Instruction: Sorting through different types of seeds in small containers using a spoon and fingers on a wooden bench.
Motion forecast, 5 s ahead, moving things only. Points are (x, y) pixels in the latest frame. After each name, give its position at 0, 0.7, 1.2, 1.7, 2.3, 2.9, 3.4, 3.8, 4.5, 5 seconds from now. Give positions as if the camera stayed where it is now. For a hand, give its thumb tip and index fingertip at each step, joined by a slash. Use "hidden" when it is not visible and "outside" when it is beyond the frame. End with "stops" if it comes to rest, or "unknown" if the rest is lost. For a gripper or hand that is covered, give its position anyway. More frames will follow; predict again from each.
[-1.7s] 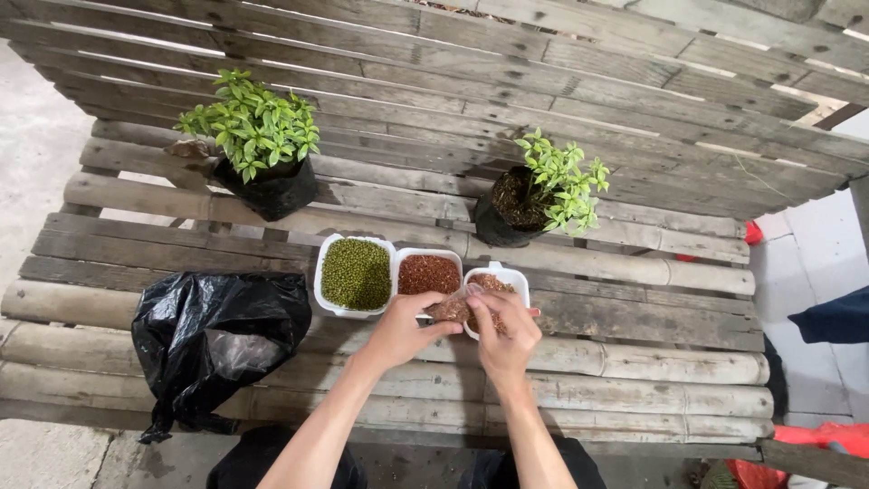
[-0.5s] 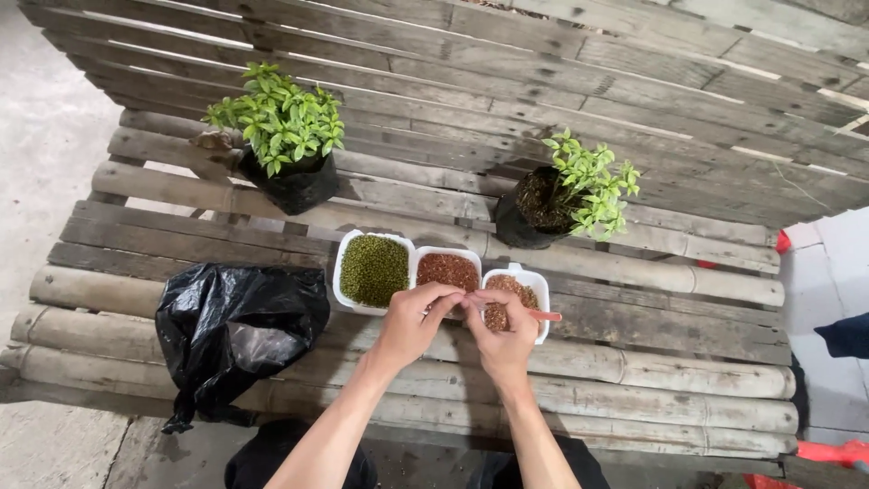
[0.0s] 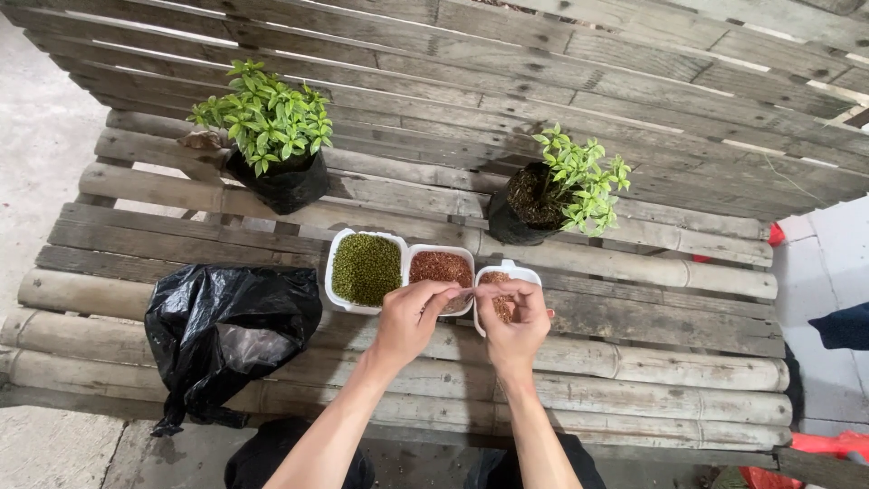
small zip packet filled with brown seeds: (460, 300) (455, 300) (390, 215) (376, 171) (377, 171) (383, 176) (388, 176) (379, 175) (383, 170) (366, 167)
left hand: (454, 289)/(461, 291) (444, 300)/(445, 289) (352, 264)/(329, 228) (366, 267)/(356, 239) (361, 263)/(351, 236) (362, 263)/(350, 238) (362, 262)/(354, 238) (362, 259)/(353, 238) (364, 259)/(354, 236) (353, 278)/(352, 264)
right hand: (479, 291)/(498, 287) (468, 305)/(478, 278) (398, 207)/(398, 208) (381, 158)/(383, 151) (373, 166)/(392, 155) (387, 157)/(398, 154) (403, 172)/(404, 167) (383, 149)/(385, 136) (403, 146)/(398, 134) (395, 206)/(402, 206)

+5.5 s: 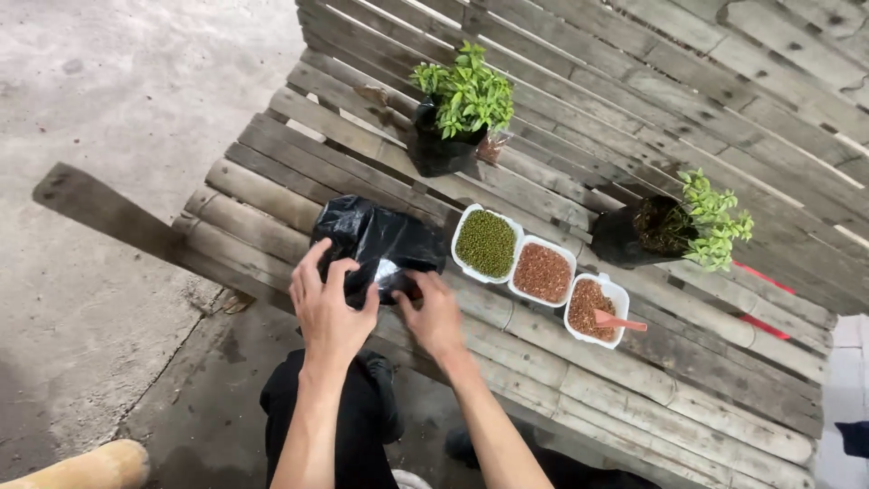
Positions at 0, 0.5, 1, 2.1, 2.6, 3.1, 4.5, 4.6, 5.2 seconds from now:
small clear zip bag: hidden (402, 253) (437, 261) (614, 312) (585, 306) (570, 298) (577, 309) (574, 308) (573, 337)
left hand: (371, 283)/(355, 269) (350, 274)/(345, 272) (385, 272)/(370, 265) (611, 340)/(612, 334) (585, 341)/(596, 332) (566, 332)/(571, 324) (563, 326)/(565, 319) (558, 332)/(562, 326) (569, 328)/(569, 342)
right hand: (394, 295)/(404, 274) (396, 278)/(405, 269) (454, 263)/(442, 275) (604, 354)/(621, 337) (607, 346)/(605, 329) (591, 332)/(595, 320) (579, 350)/(578, 337) (578, 347)/(578, 345) (577, 352)/(577, 349)

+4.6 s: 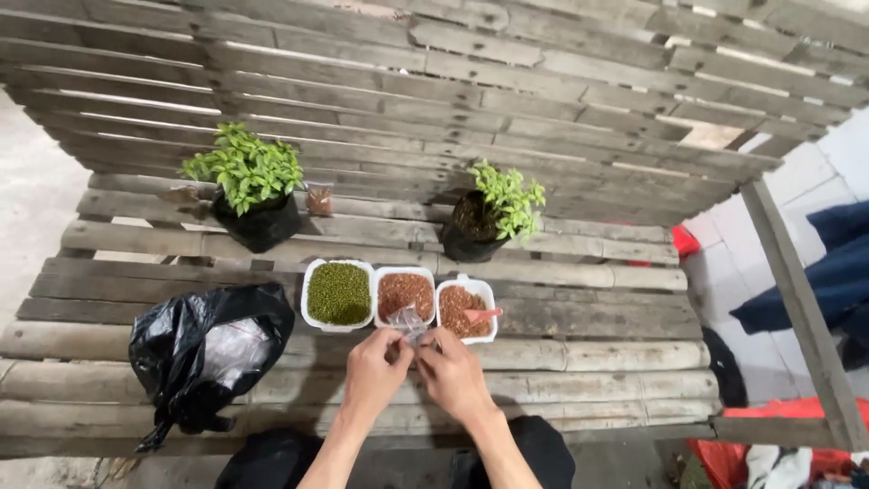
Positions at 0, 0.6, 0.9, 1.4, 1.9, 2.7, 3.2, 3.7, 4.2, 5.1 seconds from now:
small clear zip bag: (407, 323) (414, 350) (420, 363) (436, 361) (431, 360) (429, 351) stops
left hand: (406, 350)/(404, 344) (413, 343)/(422, 354) (420, 346)/(441, 362) (438, 356)/(442, 361) (440, 359)/(444, 354) (443, 359)/(445, 348) (438, 359)/(438, 350) (437, 368)/(440, 329) (418, 366)/(429, 333) (438, 363)/(442, 339)
right hand: (421, 357)/(419, 356) (415, 364)/(412, 362) (427, 358)/(421, 353) (440, 376)/(431, 368) (433, 373)/(423, 355) (442, 354)/(431, 356) (432, 356)/(424, 361) (433, 354)/(439, 363) (454, 337)/(449, 351) (431, 358)/(427, 359)

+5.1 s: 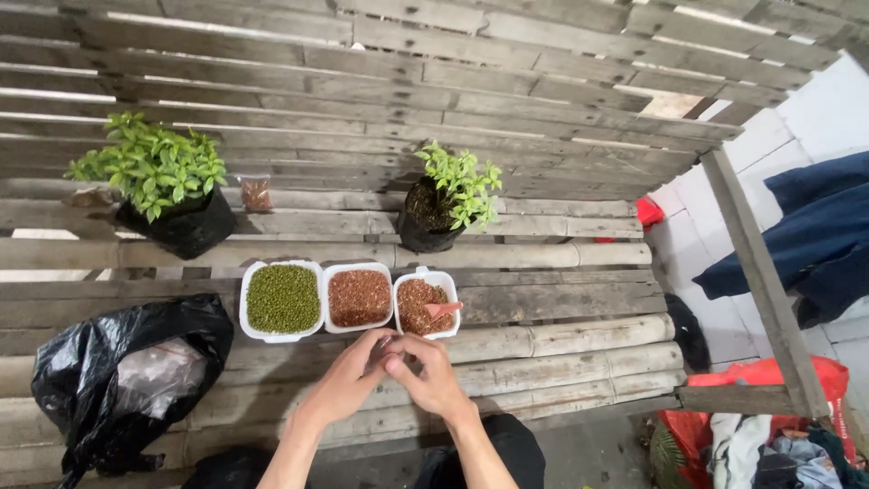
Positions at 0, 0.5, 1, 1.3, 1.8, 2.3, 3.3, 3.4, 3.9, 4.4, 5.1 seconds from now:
small clear zip bag: (383, 350) (389, 344) (381, 310) (371, 299) (404, 322) (406, 328) (378, 300) (387, 299) (389, 308) stops
pink plastic spoon: (441, 308) (441, 308) (441, 308) (441, 308) (441, 308) (441, 308) (443, 314) (444, 312) (448, 308) (462, 300) (439, 298)
left hand: (397, 364)/(401, 337) (402, 356)/(402, 334) (393, 313)/(396, 315) (381, 292)/(385, 292) (410, 336)/(415, 311) (418, 349)/(421, 313) (389, 300)/(394, 289) (393, 301)/(398, 290) (402, 307)/(400, 297) (412, 314)/(402, 297) (408, 313)/(401, 293)
right hand: (385, 363)/(382, 363) (393, 357)/(395, 364) (449, 308)/(454, 301) (462, 306)/(476, 297) (412, 335)/(409, 324) (413, 333)/(412, 343) (442, 318)/(445, 308) (445, 316)/(446, 304) (451, 306)/(447, 309) (474, 296)/(470, 295) (454, 300)/(446, 293)

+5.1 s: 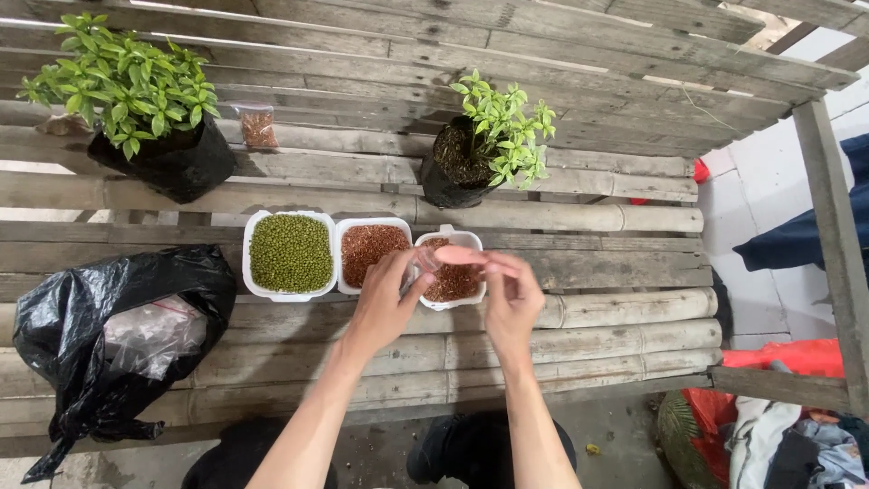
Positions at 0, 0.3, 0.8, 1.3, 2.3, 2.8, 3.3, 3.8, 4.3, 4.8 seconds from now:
small clear zip bag: (420, 265) (411, 263) (413, 260) (398, 256) (405, 258) (414, 259) (421, 265) (425, 271) stops
pink plastic spoon: (474, 258) (471, 272) (472, 268) (463, 267) (492, 259) (468, 273) (471, 270) (494, 267) (468, 266) (497, 257)
left hand: (436, 272)/(427, 248) (425, 269)/(415, 245) (425, 261)/(414, 241) (415, 258)/(408, 234) (420, 266)/(418, 251) (428, 264)/(427, 248) (436, 269)/(428, 251) (445, 274)/(434, 254) stops
right hand: (490, 261)/(482, 253) (479, 272)/(474, 272) (480, 266)/(475, 260) (469, 267)/(465, 262) (506, 255)/(504, 246) (473, 268)/(467, 266) (471, 270)/(471, 266) (506, 262)/(507, 259) (479, 265)/(478, 260) (509, 257)/(510, 254)

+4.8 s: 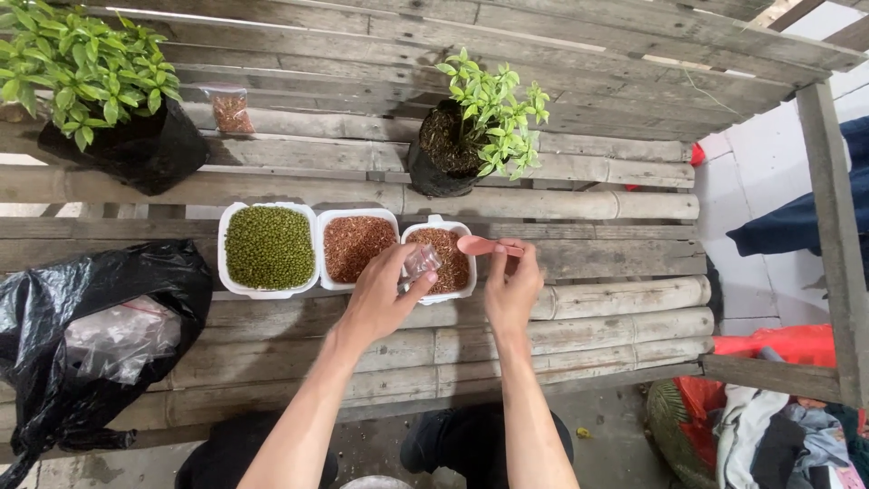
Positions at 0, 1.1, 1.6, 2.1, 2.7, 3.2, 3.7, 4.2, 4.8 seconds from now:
pink plastic spoon: (489, 246) (488, 246) (450, 259) (491, 246) (467, 259) (477, 255) (464, 256) (467, 249) (461, 260)
right hand: (502, 246)/(503, 242) (498, 247)/(505, 241) (450, 257)/(447, 254) (500, 245)/(505, 242) (468, 259)/(467, 256) (494, 251)/(491, 249) (475, 251)/(471, 248) (477, 248)/(471, 247) (465, 260)/(460, 251)

